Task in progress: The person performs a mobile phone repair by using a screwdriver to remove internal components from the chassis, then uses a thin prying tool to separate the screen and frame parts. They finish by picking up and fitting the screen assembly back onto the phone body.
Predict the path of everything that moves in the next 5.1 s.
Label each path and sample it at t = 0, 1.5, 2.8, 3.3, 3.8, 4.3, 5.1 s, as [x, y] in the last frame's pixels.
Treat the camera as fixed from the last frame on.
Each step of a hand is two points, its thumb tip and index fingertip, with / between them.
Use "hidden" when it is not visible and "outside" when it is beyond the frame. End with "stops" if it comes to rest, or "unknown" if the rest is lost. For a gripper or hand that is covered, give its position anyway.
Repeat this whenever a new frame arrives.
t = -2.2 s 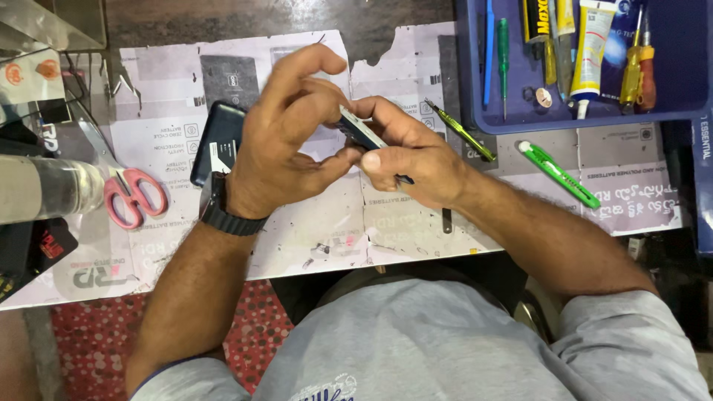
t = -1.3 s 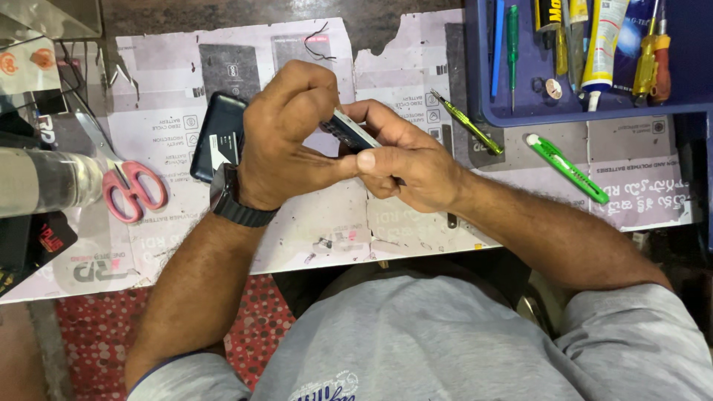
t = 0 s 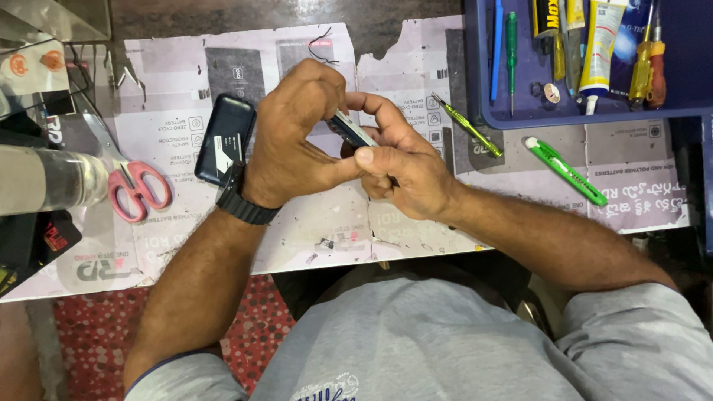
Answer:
black keypad mobile phone: [358, 136] [356, 130] [371, 132] [373, 128] [336, 98] [352, 130] [350, 107]
thin flat metal prying blade: [448, 154] [448, 154] [448, 154] [448, 154] [448, 154] [449, 175] [479, 184]
left hand: [384, 147]/[333, 117] [373, 135]/[327, 107] [366, 132]/[355, 108] [364, 132]/[351, 93] [312, 98]/[287, 81] [337, 132]/[318, 123] [312, 117]/[296, 110]
right hand: [364, 154]/[342, 105] [365, 142]/[344, 98] [375, 143]/[351, 96] [380, 144]/[354, 94] [415, 142]/[426, 106] [462, 206]/[458, 175] [475, 176]/[472, 172]

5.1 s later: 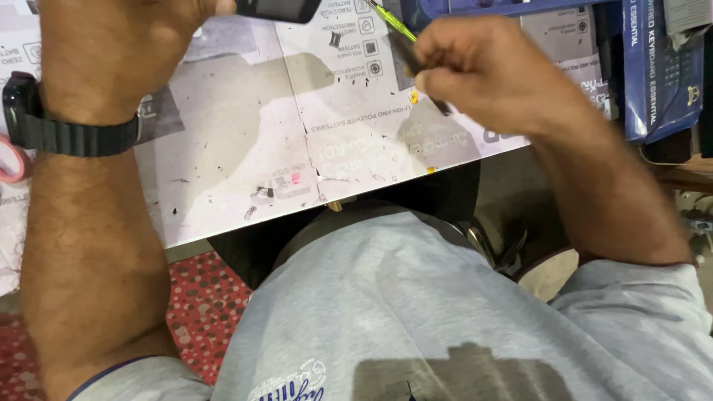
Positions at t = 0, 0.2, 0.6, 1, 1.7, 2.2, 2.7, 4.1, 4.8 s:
black keypad mobile phone: [258, 6] [254, 17] [252, 28] [244, 31] [259, 45] [267, 58] [268, 57] [269, 36] [272, 34]
thin flat metal prying blade: [421, 78] [406, 53] outside outside outside outside outside outside outside
left hand: [210, 22]/[184, 11] [221, 24]/[195, 15] [233, 32]/[197, 7] [237, 32]/[202, 4] [266, 61]/[221, 29] [266, 70]/[254, 36] [274, 72]/[244, 44] [266, 41]/[240, 25] [266, 46]/[240, 26]
right hand: [417, 81]/[413, 76] [406, 52]/[401, 52] [346, 3]/outside [287, 7]/outside [301, 30]/outside [283, 38]/[262, 2] [282, 34]/[268, 21] [287, 11]/outside [298, 21]/[293, 3]

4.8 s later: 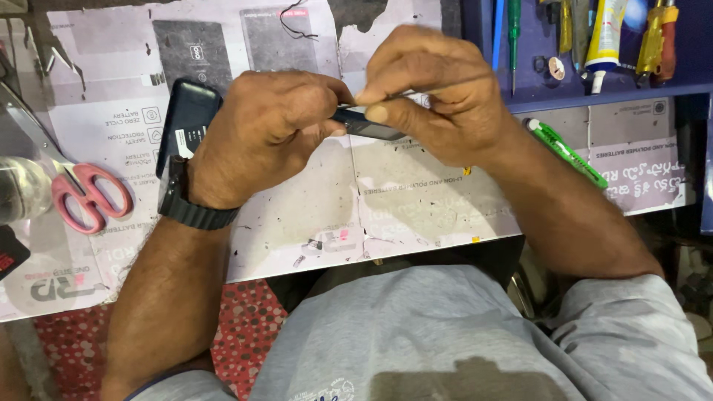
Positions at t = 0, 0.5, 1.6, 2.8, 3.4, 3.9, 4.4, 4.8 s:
black keypad mobile phone: [351, 119] [351, 122] [349, 119] [350, 121] [345, 121] [344, 122] [346, 122] [337, 124]
thin flat metal prying blade: [421, 89] [481, 93] [437, 85] [428, 92] [426, 98] [422, 94] [423, 92] [427, 109]
left hand: [343, 126]/[326, 115] [333, 122]/[325, 113] [344, 125]/[321, 121] [343, 127]/[322, 120] [331, 121]/[326, 119] [328, 116]/[326, 119] [329, 116]/[324, 116] [342, 129]/[319, 93]
right hand: [376, 114]/[375, 101] [424, 81]/[415, 69] [374, 104]/[373, 95] [367, 107]/[369, 103] [367, 102]/[371, 97] [361, 102]/[362, 99] [362, 102]/[366, 97] [365, 121]/[362, 107]

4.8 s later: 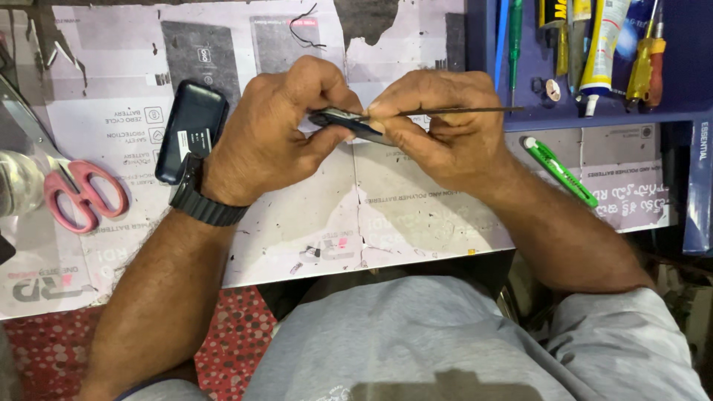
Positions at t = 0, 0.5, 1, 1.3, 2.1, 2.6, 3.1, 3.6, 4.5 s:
black keypad mobile phone: [352, 125] [351, 125] [319, 113] [318, 114] [321, 72] [321, 70] [316, 68] [328, 80] [336, 84]
thin flat metal prying blade: [443, 111] [455, 107] [417, 61] [413, 69] [441, 68] [425, 98] [449, 99] [459, 95] [425, 105]
left hand: [355, 130]/[338, 93] [361, 109]/[331, 52] [298, 38]/[302, 7] [305, 39]/[303, 8] [364, 85]/outside [358, 90]/outside [351, 87]/outside [348, 98]/outside [348, 106]/outside
right hand: [380, 122]/[379, 108] [383, 103]/[390, 89] [343, 73]/[348, 60] [344, 77]/[347, 65] [369, 65]/[374, 56] [356, 83]/[367, 69] [375, 81]/[386, 72] [382, 79]/[394, 70] [371, 85]/[374, 81]

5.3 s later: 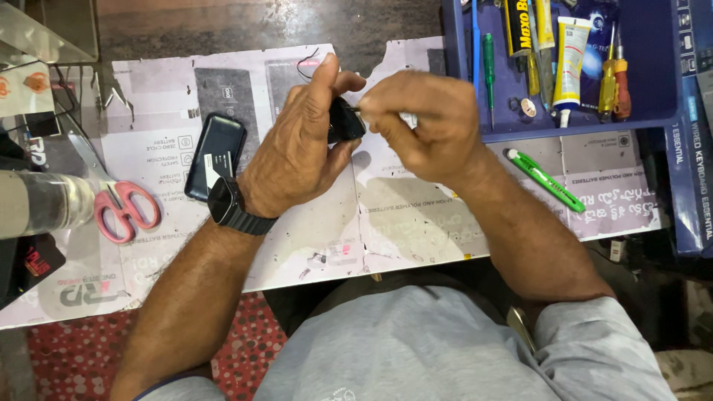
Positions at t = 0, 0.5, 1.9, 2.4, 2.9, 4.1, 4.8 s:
black keypad mobile phone: [343, 119] [342, 116] [320, 81] [315, 95] stops
thin flat metal prying blade: [410, 120] [449, 59] [412, 57] [373, 105] hidden [428, 127] [410, 141]
left hand: [357, 136]/[327, 56] [357, 132]/[316, 47] [351, 116]/[291, 29] [299, 73]/[298, 51] [298, 77]/[294, 51] [318, 82]/[293, 58] [314, 81]/[296, 62]
right hand: [370, 112]/[370, 105] [398, 78]/[377, 84] [373, 95]/[379, 94] [357, 124]/[365, 110] [379, 120]/[373, 127] [381, 122]/[385, 114] [364, 129]/[372, 121]

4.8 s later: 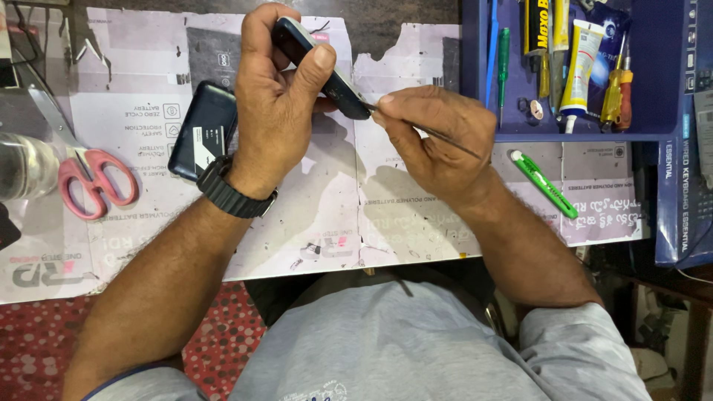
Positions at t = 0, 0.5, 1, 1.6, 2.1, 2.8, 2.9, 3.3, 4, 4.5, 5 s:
black keypad mobile phone: [322, 69] [325, 66] [324, 64] [326, 64] [332, 66] [333, 77] [333, 76] [331, 71] [334, 73] [338, 79] [341, 86]
thin flat metal prying blade: [426, 130] [429, 115] [422, 117] [431, 107] [447, 135] [417, 133] [413, 129] [407, 137] [414, 163] [432, 120] [421, 136]
left hand: [325, 52]/[303, 28] [349, 83]/[300, 7] [366, 111]/outside [364, 113]/outside [370, 119]/[291, 2] [370, 118]/[295, 11] [372, 117]/[294, 12] [373, 115]/[294, 2] [363, 112]/[296, 9] [363, 125]/[309, 10] [373, 121]/[311, 24]
right hand: [376, 112]/[389, 104] [386, 105]/[391, 94] [381, 108]/[385, 95] [383, 106]/[389, 94] [402, 110]/[413, 102] [371, 110]/[385, 103] [368, 111]/[380, 105] [367, 111]/[377, 106] [376, 122]/[373, 119] [384, 106]/[395, 97] [375, 110]/[388, 105]

